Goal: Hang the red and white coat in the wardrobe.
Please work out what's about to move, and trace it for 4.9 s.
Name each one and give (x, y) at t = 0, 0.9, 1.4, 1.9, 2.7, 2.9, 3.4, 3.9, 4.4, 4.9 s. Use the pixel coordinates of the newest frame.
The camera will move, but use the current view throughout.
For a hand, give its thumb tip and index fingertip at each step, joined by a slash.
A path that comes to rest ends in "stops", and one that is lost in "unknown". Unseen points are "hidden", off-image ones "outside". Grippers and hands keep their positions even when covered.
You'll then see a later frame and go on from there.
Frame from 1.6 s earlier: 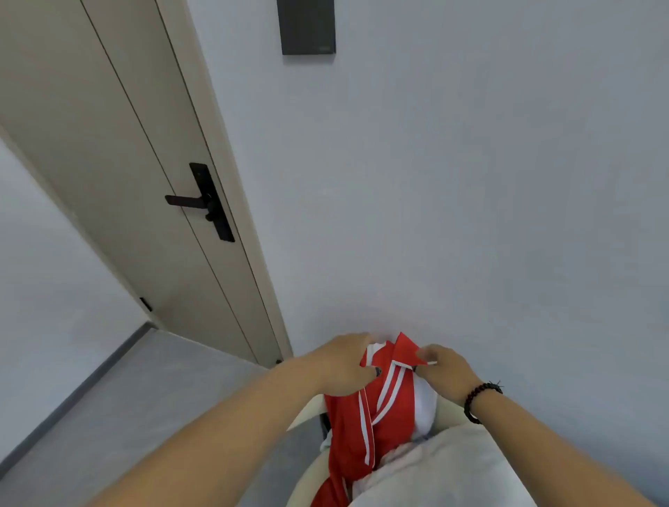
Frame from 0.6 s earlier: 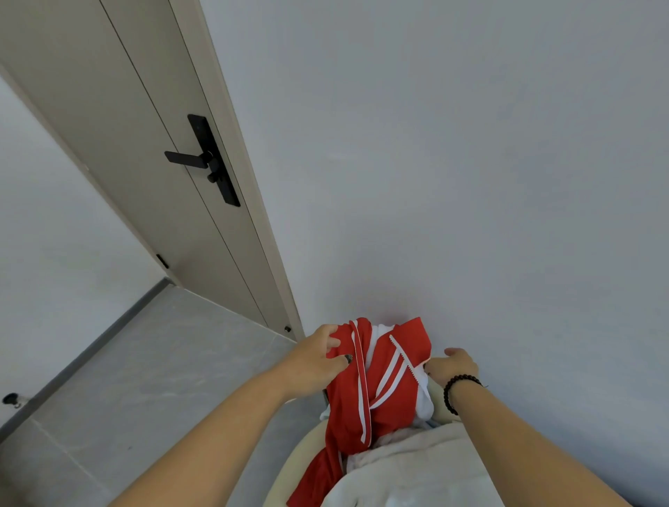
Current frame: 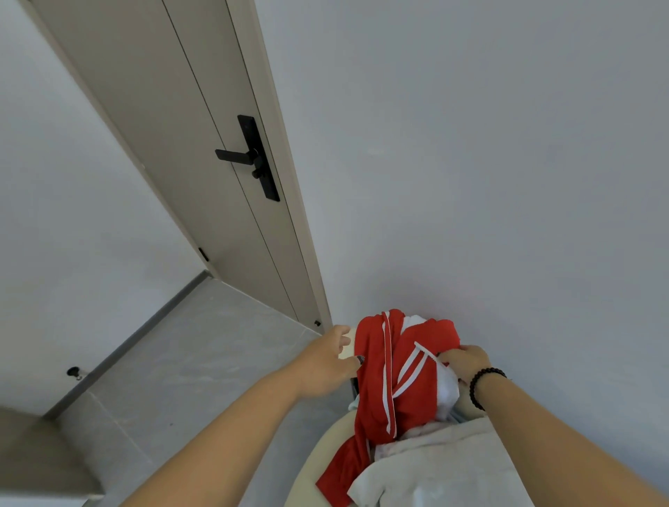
red and white coat: (399, 385) (334, 415) outside hidden hidden hidden hidden hidden hidden hidden
left hand: (364, 356)/(350, 323) (298, 317)/(277, 272) outside unknown
right hand: (443, 364)/(440, 362) (284, 195)/(302, 226) unknown

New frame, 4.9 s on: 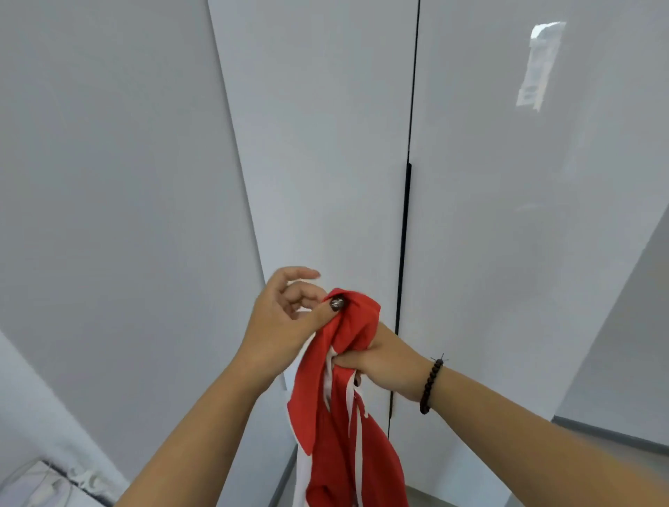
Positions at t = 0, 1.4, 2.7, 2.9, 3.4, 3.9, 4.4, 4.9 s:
red and white coat: (340, 413) (292, 299) (385, 416) (423, 459) (525, 494) outside outside (546, 487)
white wardrobe door with black handle: (517, 240) (496, 222) (545, 245) (572, 251) outside outside outside outside
left hand: (339, 304)/(322, 279) (282, 270)/(282, 279) (372, 368)/(358, 362) (412, 400)/(393, 391) (518, 431)/(476, 412) (545, 458)/(511, 439) (575, 485)/(519, 448) (590, 460)/(553, 400)
right hand: (338, 363)/(335, 367) (385, 254)/(403, 242) (461, 347)/(453, 332) (508, 388)/(505, 373) outside outside outside outside/(605, 440)

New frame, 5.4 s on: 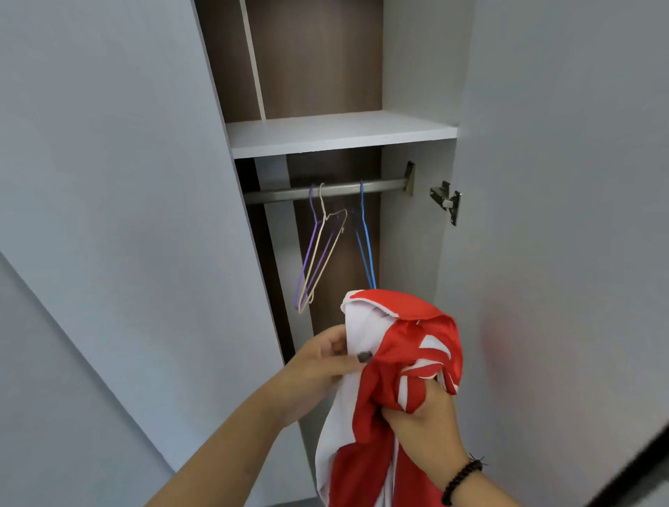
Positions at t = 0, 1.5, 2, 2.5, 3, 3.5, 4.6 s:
red and white coat: (387, 392) (357, 405) outside outside outside outside outside
plain white wardrobe door: (141, 240) (152, 250) (122, 327) (112, 354) (45, 387) outside outside
left hand: (368, 361)/(371, 335) (258, 365)/(264, 345) (204, 460)/(213, 423) (170, 491)/(183, 456) outside outside outside
right hand: (384, 402)/(379, 373) (359, 423)/(364, 404) outside/(425, 506) outside outside outside outside

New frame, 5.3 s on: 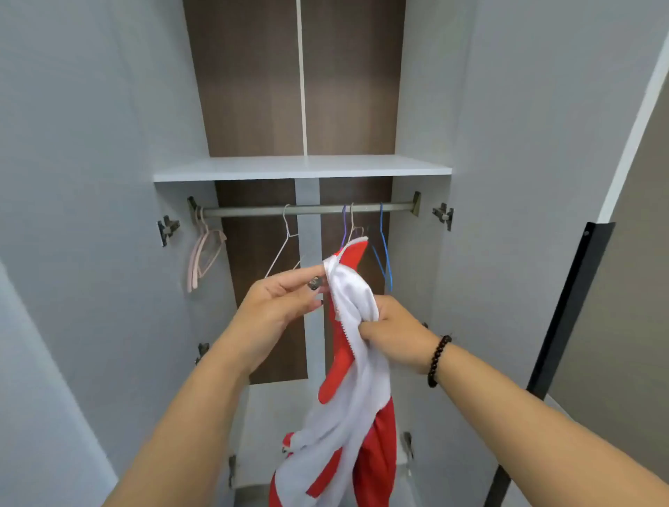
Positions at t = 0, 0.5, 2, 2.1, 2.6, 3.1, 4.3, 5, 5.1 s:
red and white coat: (350, 392) (332, 372) (380, 362) (385, 358) (373, 302) (337, 276) (366, 321) (320, 399) (298, 407)
blue clothes hanger: (383, 254) (383, 254) (383, 254) (383, 254) (383, 254) (383, 254) (400, 267) (392, 331) (387, 336)
left hand: (327, 290)/(337, 267) (314, 413)/(315, 391) (311, 354)/(311, 354) (312, 340)/(311, 338) (350, 247)/(356, 256) (345, 247)/(349, 262) (356, 308)/(364, 302) (290, 345)/(287, 340) (269, 350)/(267, 347)
right hand: (364, 331)/(341, 328) (305, 276)/(292, 270) (387, 290)/(398, 291) (395, 288)/(405, 287) (400, 273)/(409, 280) (388, 256)/(391, 253) (407, 266)/(400, 262) (399, 319)/(388, 323) (385, 324)/(377, 325)

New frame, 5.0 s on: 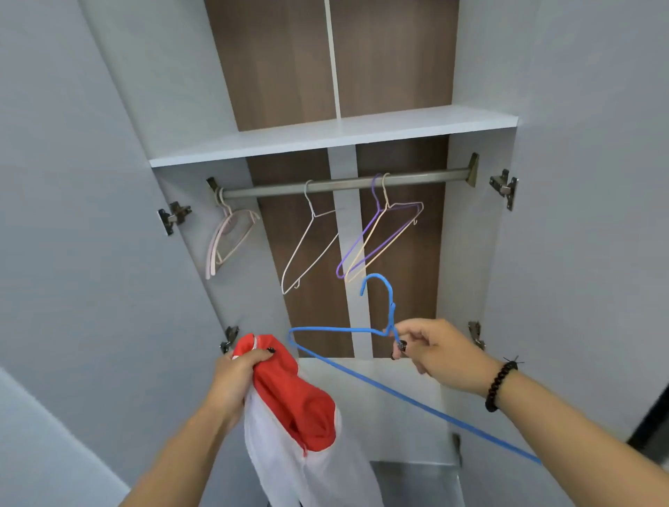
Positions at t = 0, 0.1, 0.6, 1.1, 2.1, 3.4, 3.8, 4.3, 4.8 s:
red and white coat: (301, 429) (274, 435) outside outside outside outside outside outside outside
blue clothes hanger: (392, 361) (380, 368) (254, 500) outside outside outside outside outside (265, 494)
left hand: (272, 359)/(272, 351) (247, 363)/(247, 359) (141, 415)/(143, 419) outside outside outside outside (150, 459)/(96, 502) (240, 476)/outside
right hand: (408, 341)/(388, 348) (384, 349)/(371, 351) (251, 440)/(277, 470) outside outside outside/(407, 504) (426, 457)/(390, 450) (407, 437)/(365, 430) (329, 471)/(269, 451)

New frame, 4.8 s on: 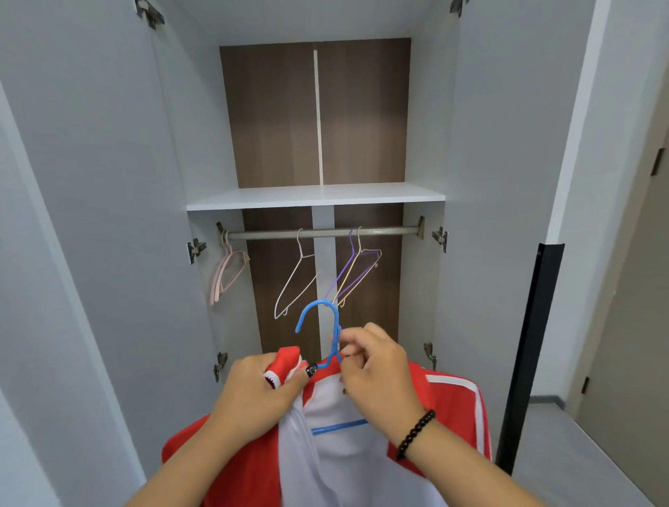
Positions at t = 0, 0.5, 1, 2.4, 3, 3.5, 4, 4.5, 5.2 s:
red and white coat: (326, 444) (341, 424) (357, 416) (388, 437) (405, 380) (380, 331) (380, 313) (384, 291) (383, 288)
blue clothes hanger: (329, 361) (336, 365) (335, 368) (396, 379) (422, 337) (398, 291) (401, 266) (393, 248) (384, 250)
left hand: (308, 366)/(279, 388) (307, 360)/(292, 388) (308, 372)/(302, 400) (381, 380)/(359, 389) (396, 398)/(383, 388) (375, 361)/(356, 333) (360, 320)/(364, 316) (361, 288)/(359, 289) (363, 294)/(371, 290)
right hand: (357, 357)/(329, 344) (434, 363)/(440, 357) (406, 356)/(395, 342) (418, 395)/(405, 382) (437, 358)/(425, 350) (407, 309)/(398, 304) (408, 279)/(403, 276) (400, 256)/(397, 258) (391, 255)/(388, 253)

